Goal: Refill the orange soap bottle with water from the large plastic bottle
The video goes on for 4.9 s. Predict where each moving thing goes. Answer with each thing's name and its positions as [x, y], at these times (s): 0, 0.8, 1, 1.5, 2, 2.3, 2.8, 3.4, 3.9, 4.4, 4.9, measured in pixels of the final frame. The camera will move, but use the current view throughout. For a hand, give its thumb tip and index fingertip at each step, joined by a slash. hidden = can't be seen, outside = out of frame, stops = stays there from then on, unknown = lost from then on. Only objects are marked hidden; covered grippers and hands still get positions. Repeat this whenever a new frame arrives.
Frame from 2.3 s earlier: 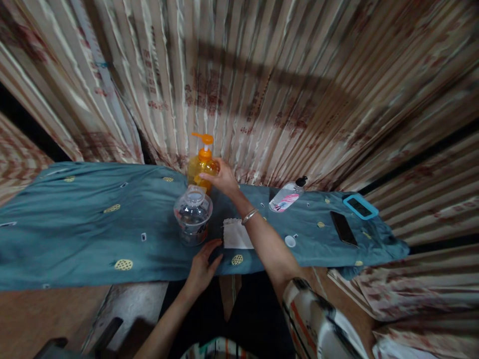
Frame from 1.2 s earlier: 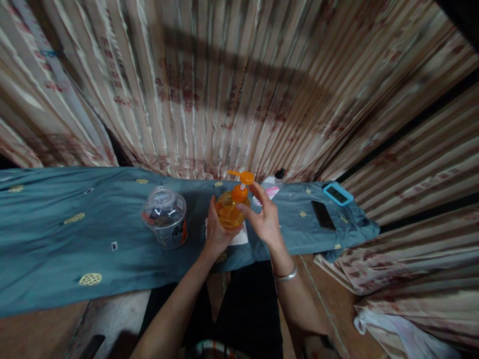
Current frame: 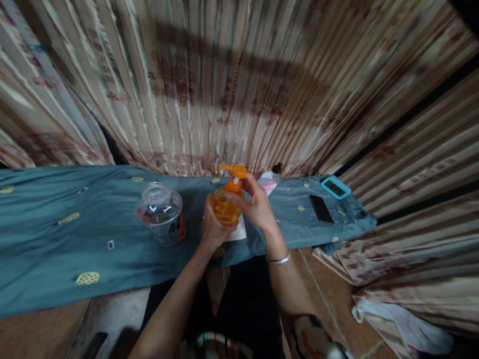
orange pump head with tube: [236, 179] [236, 181] [236, 181] [236, 182] [235, 180] [235, 181] [255, 156] [251, 150] [403, 130] [320, 196] [280, 205]
right hand: [226, 195]/[234, 178] [230, 193]/[231, 182] [225, 195]/[240, 176] [226, 195]/[235, 181] [227, 193]/[229, 184] [226, 190]/[235, 183] [245, 168]/[249, 162] [242, 163]/[248, 157] [389, 146]/[390, 129] [304, 205]/[307, 204] [277, 209]/[282, 210]

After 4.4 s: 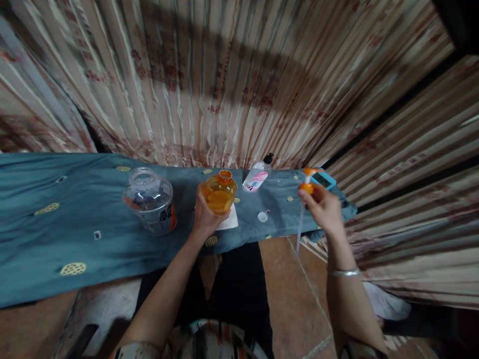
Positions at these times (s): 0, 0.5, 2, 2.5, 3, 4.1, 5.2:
orange pump head with tube: [307, 184] [270, 196] [265, 190] stops
large clear plastic bottle with orange label: [151, 202] [151, 202] [151, 204] [163, 221] [234, 250] [265, 226] [273, 234]
left hand: [228, 211]/[202, 182] [229, 211]/[203, 182] [172, 221]/[131, 200] [185, 238]/[167, 223] [239, 285]/[225, 228] [233, 209]/[221, 189] [232, 204]/[218, 186]
right hand: [292, 194]/[295, 194] [267, 200]/[272, 201] [186, 266]/[191, 245] [198, 251]/[185, 253] [248, 254]/[228, 251] [284, 245]/[274, 239] [298, 266]/[290, 248]

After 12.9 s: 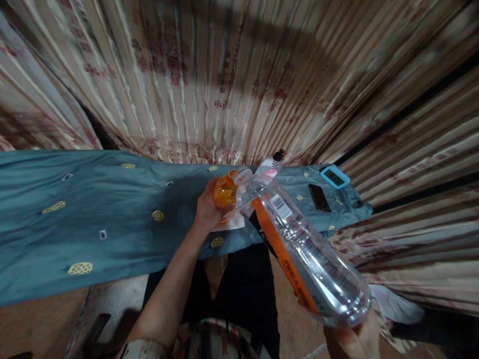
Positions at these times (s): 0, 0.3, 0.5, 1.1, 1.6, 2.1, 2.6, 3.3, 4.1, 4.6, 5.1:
large clear plastic bottle with orange label: hidden [303, 253] [300, 253] [296, 257] [295, 257] [293, 256] [291, 254] [296, 255] stops
left hand: [235, 203]/[223, 181] [235, 203]/[223, 182] [233, 202]/[222, 181] [234, 201]/[222, 181] [231, 203]/[221, 181] [234, 200]/[222, 179] [217, 187]/[222, 181] [231, 197]/[222, 181] [231, 197]/[221, 182] [233, 198]/[223, 182] [233, 202]/[222, 182]

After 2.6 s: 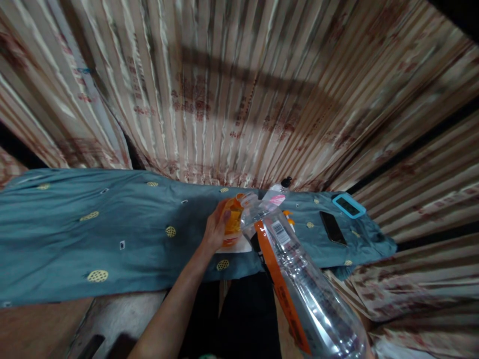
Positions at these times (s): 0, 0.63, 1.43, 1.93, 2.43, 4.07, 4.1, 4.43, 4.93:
left hand: [229, 208]/[233, 202] [241, 218]/[234, 203] [241, 219]/[232, 204] [243, 219]/[234, 204] [242, 224]/[233, 203] stops
right hand: [329, 350]/[319, 295] [333, 354]/[333, 295] outside/[332, 296] unknown

